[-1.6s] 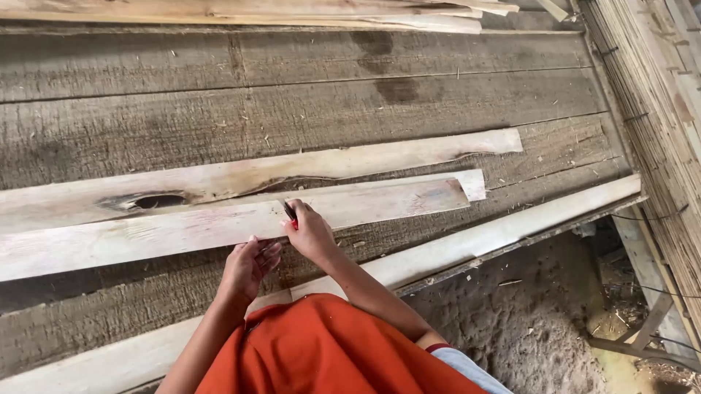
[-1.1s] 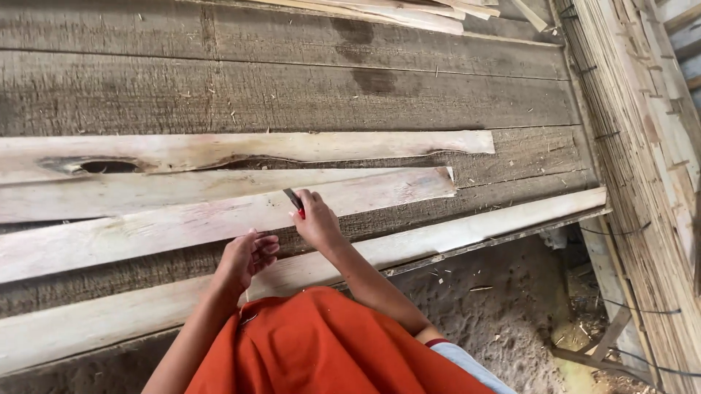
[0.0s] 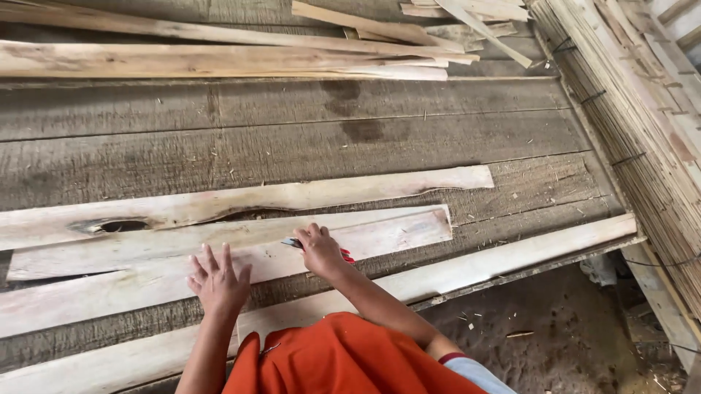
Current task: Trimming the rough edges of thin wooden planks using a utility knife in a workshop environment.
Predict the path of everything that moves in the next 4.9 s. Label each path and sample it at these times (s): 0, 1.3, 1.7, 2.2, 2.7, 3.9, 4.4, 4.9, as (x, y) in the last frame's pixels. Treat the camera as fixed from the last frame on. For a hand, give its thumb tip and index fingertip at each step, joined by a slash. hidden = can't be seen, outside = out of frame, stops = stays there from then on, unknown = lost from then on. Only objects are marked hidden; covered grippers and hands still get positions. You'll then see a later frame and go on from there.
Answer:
red utility knife: (320, 250) (303, 227) (300, 213) (300, 211) (280, 217) (289, 242) stops
shorter pale wooden plank: (225, 236) (222, 238) (223, 228) (207, 216) (210, 216) (211, 229) stops
left hand: (250, 267)/(226, 247) (247, 277)/(230, 247) (242, 279)/(229, 250) (242, 280)/(229, 250) stops
right hand: (301, 254)/(300, 238) (295, 231)/(296, 219) (288, 217)/(291, 206) (297, 209)/(281, 199) (286, 231)/(271, 197) (300, 231)/(300, 203) (301, 223)/(296, 200) (273, 205)/(277, 188)

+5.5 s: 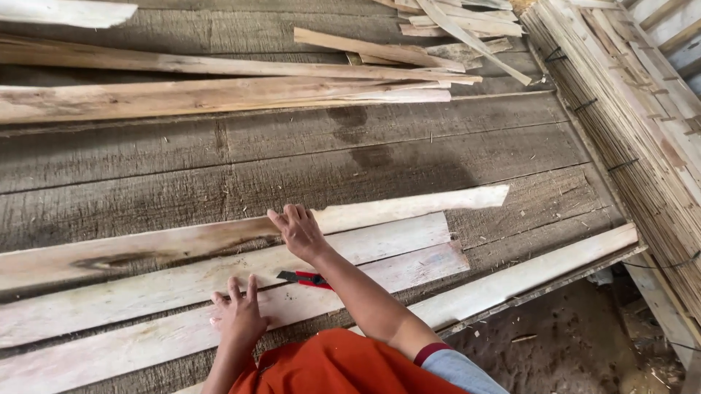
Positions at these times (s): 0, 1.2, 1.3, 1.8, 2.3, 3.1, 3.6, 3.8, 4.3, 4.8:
red utility knife: (307, 279) (325, 285) (324, 284) (322, 290) (327, 290) (336, 300) (333, 300) stops
shorter pale wooden plank: (225, 276) (225, 276) (225, 276) (225, 276) (225, 276) (261, 266) (258, 267) stops
left hand: (266, 322)/(252, 274) (270, 321)/(252, 279) (269, 321)/(252, 279) (270, 320)/(252, 278) (267, 321)/(249, 279) (262, 293)/(247, 275) (278, 286)/(269, 255) stops
right hand: (272, 217)/(282, 214) (318, 297)/(322, 267) (319, 297)/(322, 268) (322, 310)/(318, 271) (327, 307)/(322, 271) (342, 306)/(330, 279) (342, 303)/(328, 278) (336, 311)/(330, 283) stops

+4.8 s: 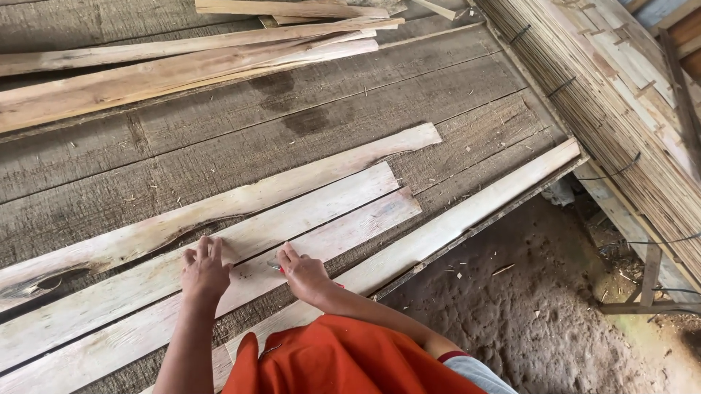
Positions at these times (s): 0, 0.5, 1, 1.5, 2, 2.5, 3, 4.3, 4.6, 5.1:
red utility knife: (282, 270) (282, 269) (280, 269) (280, 270) (275, 269) (271, 270) (244, 269) (206, 300) (207, 304) (242, 264)
long pinkish wooden plank: (208, 300) (208, 300) (208, 300) (208, 300) (197, 306) (187, 314) (174, 327) (147, 330) (145, 334) (150, 329)
shorter pale wooden plank: (208, 254) (206, 255) (198, 258) (177, 269) stops
left hand: (232, 269)/(218, 243) (231, 269)/(219, 244) (231, 269)/(219, 243) (230, 281)/(225, 257) (267, 295)/(240, 266) (262, 300)/(238, 269) (216, 296)/(224, 287) (213, 322)/(182, 292) (209, 326)/(181, 298) (199, 333)/(160, 314)
right hand: (291, 276)/(282, 255) (294, 276)/(283, 254) (295, 277)/(282, 254) (293, 279)/(285, 257) (281, 273)/(282, 259) (285, 278)/(281, 257) (259, 278)/(259, 265) (241, 301)/(230, 279) (240, 306)/(226, 283) (242, 268)/(233, 252)

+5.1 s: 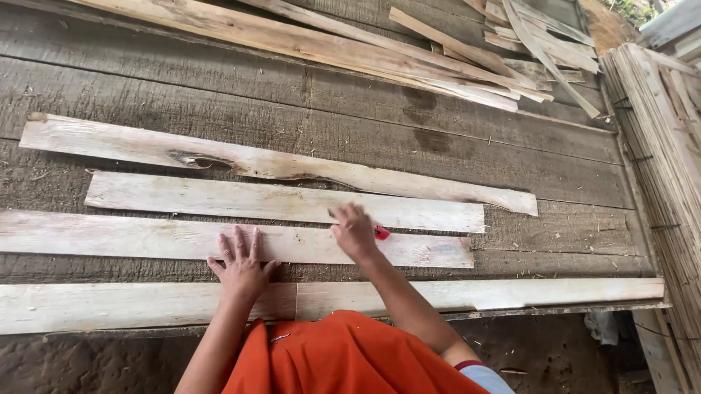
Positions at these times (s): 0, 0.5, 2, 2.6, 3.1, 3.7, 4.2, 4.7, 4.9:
long pinkish wooden plank: (225, 241) (223, 242) (194, 213) (191, 178) (212, 154) (229, 126) (240, 138) (257, 91) (286, 38)
left hand: (278, 263)/(256, 232) (278, 263)/(257, 232) (247, 241)/(249, 247) (235, 212)/(240, 215) (277, 184)/(284, 187) (280, 178)/(282, 178) (285, 182)/(286, 179) (288, 185)/(293, 183) (298, 197)/(303, 196)
right hand: (334, 230)/(333, 213) (339, 266)/(341, 232) (291, 240)/(303, 222) (288, 238)/(293, 205) (333, 207)/(336, 193) (322, 169)/(324, 155) (323, 168)/(334, 150) (341, 137)/(348, 135) (359, 121)/(364, 123)

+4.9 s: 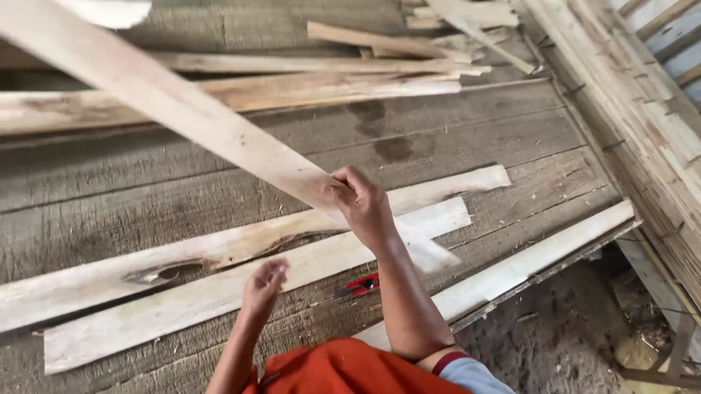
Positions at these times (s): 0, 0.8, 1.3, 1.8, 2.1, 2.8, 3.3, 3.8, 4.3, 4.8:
red utility knife: (363, 286) (363, 286) (363, 286) (363, 286) (363, 286) (363, 286) (363, 286) (375, 278) (368, 280) (337, 291)
long pinkish wooden plank: (214, 126) (384, 117) (326, 195) (337, 162) (343, 153) (360, 147) (387, 148) (398, 178) (404, 201) (413, 207)
left hand: (284, 272)/(289, 266) (346, 337)/(344, 317) (257, 259)/(267, 263) (283, 208)/(283, 208) (243, 211)/(238, 203) (229, 202)/(207, 195) (271, 205)/(269, 203) (281, 255)/(281, 252) (289, 294)/(289, 286) (315, 318)/(305, 291)
right hand: (325, 192)/(331, 191) (361, 194)/(375, 169) (319, 228)/(327, 218) (325, 231)/(328, 223) (334, 214)/(335, 207) (324, 191)/(327, 184) (343, 201)/(345, 193) (358, 287)/(352, 282) (371, 286)/(368, 283) (340, 300)/(329, 283)

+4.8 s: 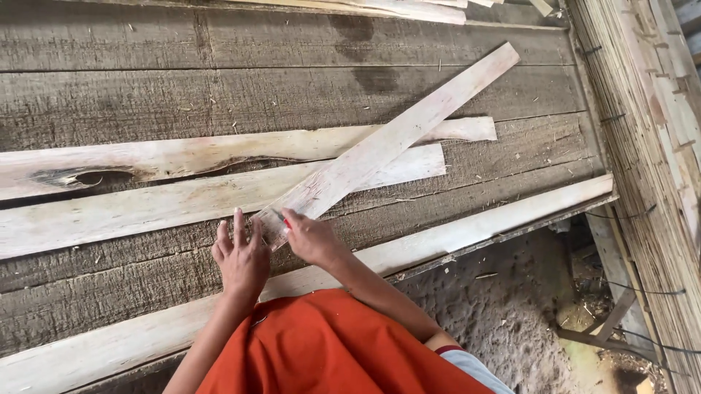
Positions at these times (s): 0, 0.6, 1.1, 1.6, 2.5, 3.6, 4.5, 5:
red utility knife: (286, 222) (278, 222) (293, 207) (302, 198) (316, 217) (300, 230) (298, 226) (296, 224)
long pinkish wooden plank: (386, 144) (389, 143) (383, 147) (400, 154) (420, 158) stops
left hand: (264, 249)/(257, 221) (268, 257)/(258, 225) (270, 254)/(257, 224) (284, 262)/(272, 231) (297, 258)/(286, 228) (291, 258)/(283, 226) (298, 256)/(282, 227) (297, 258)/(284, 228)
right hand: (290, 232)/(282, 214) (282, 233)/(281, 223) (295, 218)/(290, 191) (304, 208)/(305, 197) (319, 226)/(317, 221) (305, 242)/(307, 240) (326, 260)/(325, 261) (300, 232)/(306, 231)

